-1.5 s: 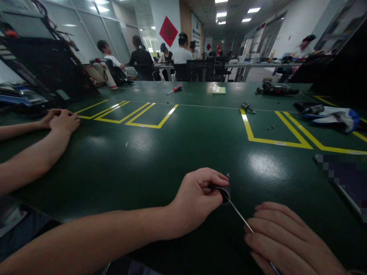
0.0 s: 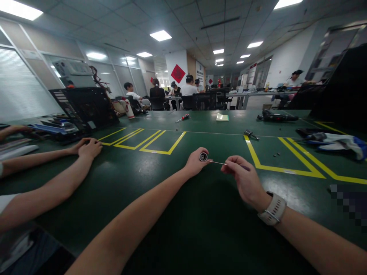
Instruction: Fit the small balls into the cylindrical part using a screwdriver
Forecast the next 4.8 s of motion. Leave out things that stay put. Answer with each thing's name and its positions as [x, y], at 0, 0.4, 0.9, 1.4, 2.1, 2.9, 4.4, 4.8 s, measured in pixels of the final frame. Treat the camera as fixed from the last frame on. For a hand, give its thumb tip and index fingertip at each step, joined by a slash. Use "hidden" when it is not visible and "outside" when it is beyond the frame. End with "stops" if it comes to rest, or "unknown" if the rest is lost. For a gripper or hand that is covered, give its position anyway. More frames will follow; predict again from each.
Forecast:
dark metal cylindrical housing: [204, 156] [205, 159] [206, 161] [205, 160] [205, 160] [206, 161] stops
left hand: [213, 161]/[208, 156] [210, 162]/[208, 160] [213, 163]/[210, 162] [214, 163]/[209, 162] [214, 163]/[209, 162] [213, 164]/[210, 163] stops
right hand: [225, 161]/[226, 162] [219, 169]/[218, 169] [220, 168]/[219, 169] [221, 167]/[220, 168] [221, 168]/[218, 168] [222, 167]/[220, 168] [224, 165]/[223, 166] [225, 165]/[225, 167]

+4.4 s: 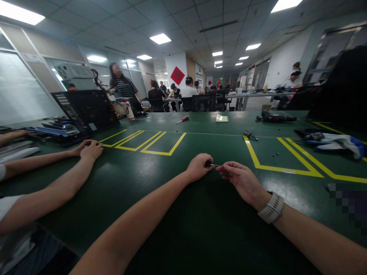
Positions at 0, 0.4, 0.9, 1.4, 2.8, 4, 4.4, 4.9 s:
purple-handled screwdriver: [227, 168] [227, 168] [231, 169] [235, 167] [228, 170] stops
right hand: [224, 165]/[223, 166] [225, 165]/[225, 167] [227, 166]/[229, 167] [233, 163]/[233, 166] [222, 168]/[220, 171] [225, 165]/[224, 168] stops

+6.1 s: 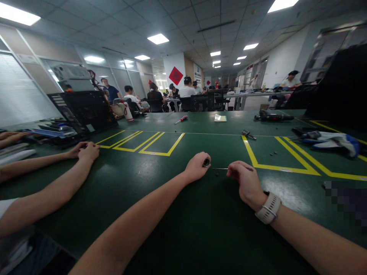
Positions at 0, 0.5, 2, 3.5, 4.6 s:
dark metal cylindrical housing: [206, 163] [208, 164] [209, 167] [207, 164] [210, 169]
purple-handled screwdriver: [232, 169] [234, 169] [228, 169] [232, 169] [239, 165]
left hand: [209, 165]/[209, 164] [213, 169]/[211, 166] [212, 169]/[212, 169] [209, 165]/[210, 165] [216, 175]/[215, 171]
right hand: [229, 165]/[229, 169] [230, 165]/[230, 169] [225, 165]/[224, 168] [229, 164]/[229, 168] [235, 162]/[235, 165]

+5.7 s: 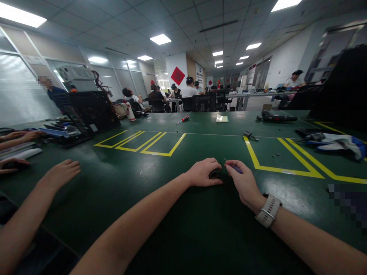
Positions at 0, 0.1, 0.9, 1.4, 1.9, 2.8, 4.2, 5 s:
dark metal cylindrical housing: [214, 173] [214, 173] [210, 166] [197, 155] [202, 177] [225, 210] [231, 221] [227, 212]
purple-handled screwdriver: [233, 167] [233, 166] [230, 167] [214, 211] [263, 263] [288, 244] outside [288, 251]
small dark ring-shaped ball: [217, 173] [217, 173] [217, 173] [217, 173] [217, 173] [217, 173] [217, 173] [241, 249]
left hand: [222, 184]/[221, 173] [222, 184]/[221, 173] [220, 171]/[213, 167] [206, 152]/[200, 156] [217, 180]/[208, 178] [234, 231]/[238, 206] [235, 226]/[241, 215] [235, 220]/[236, 204]
right hand: [225, 165]/[225, 163] [225, 165]/[225, 163] [222, 165]/[221, 164] [212, 224]/[203, 212] outside/[239, 263] [270, 233]/[276, 259] outside/[257, 270] [272, 249]/[275, 268]

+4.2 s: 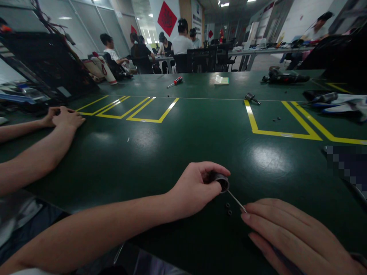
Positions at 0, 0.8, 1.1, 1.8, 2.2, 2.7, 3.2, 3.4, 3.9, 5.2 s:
dark metal cylindrical housing: [221, 183] [218, 175] [218, 173] [218, 174] [220, 174] [223, 179] [222, 182] [222, 182] [216, 173] [224, 181]
purple-handled screwdriver: [264, 231] [278, 208] [275, 230] [275, 208] [271, 229] [269, 229] [266, 233] [264, 233] [274, 202] [271, 228]
small dark ring-shaped ball: [228, 205] [229, 205] [225, 197] [225, 197] [228, 191] [226, 180] hidden hidden hidden hidden
left hand: [225, 187]/[233, 176] [226, 183]/[229, 167] [225, 181]/[227, 164] [225, 181]/[223, 166] [225, 180]/[226, 165] [227, 186]/[232, 168] [225, 182]/[233, 173] [223, 182]/[232, 174] [222, 183]/[222, 166] [227, 186]/[233, 172]
right hand: [259, 235]/[245, 226] [263, 206]/[261, 220] [267, 233]/[252, 228] [260, 205]/[259, 218] [265, 223]/[258, 236] [262, 230]/[249, 222] [260, 225]/[244, 223] [259, 230]/[244, 223] [267, 189]/[264, 211] [262, 228]/[249, 220]

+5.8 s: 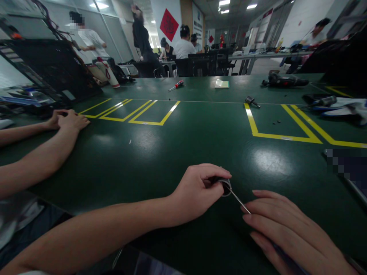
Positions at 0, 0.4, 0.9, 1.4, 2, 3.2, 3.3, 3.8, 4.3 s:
dark metal cylindrical housing: [223, 186] [217, 171] [200, 129] stops
purple-handled screwdriver: [268, 234] [272, 227] [263, 179] [221, 131] stops
left hand: [223, 185]/[235, 179] [221, 178]/[226, 161] [204, 137]/[205, 125] [204, 134]/[202, 123] stops
right hand: [260, 230]/[246, 224] [263, 231]/[248, 222] [247, 176]/[242, 175] [214, 127]/[211, 131] [214, 132]/[210, 133] [214, 132]/[211, 133] [216, 131]/[213, 132] stops

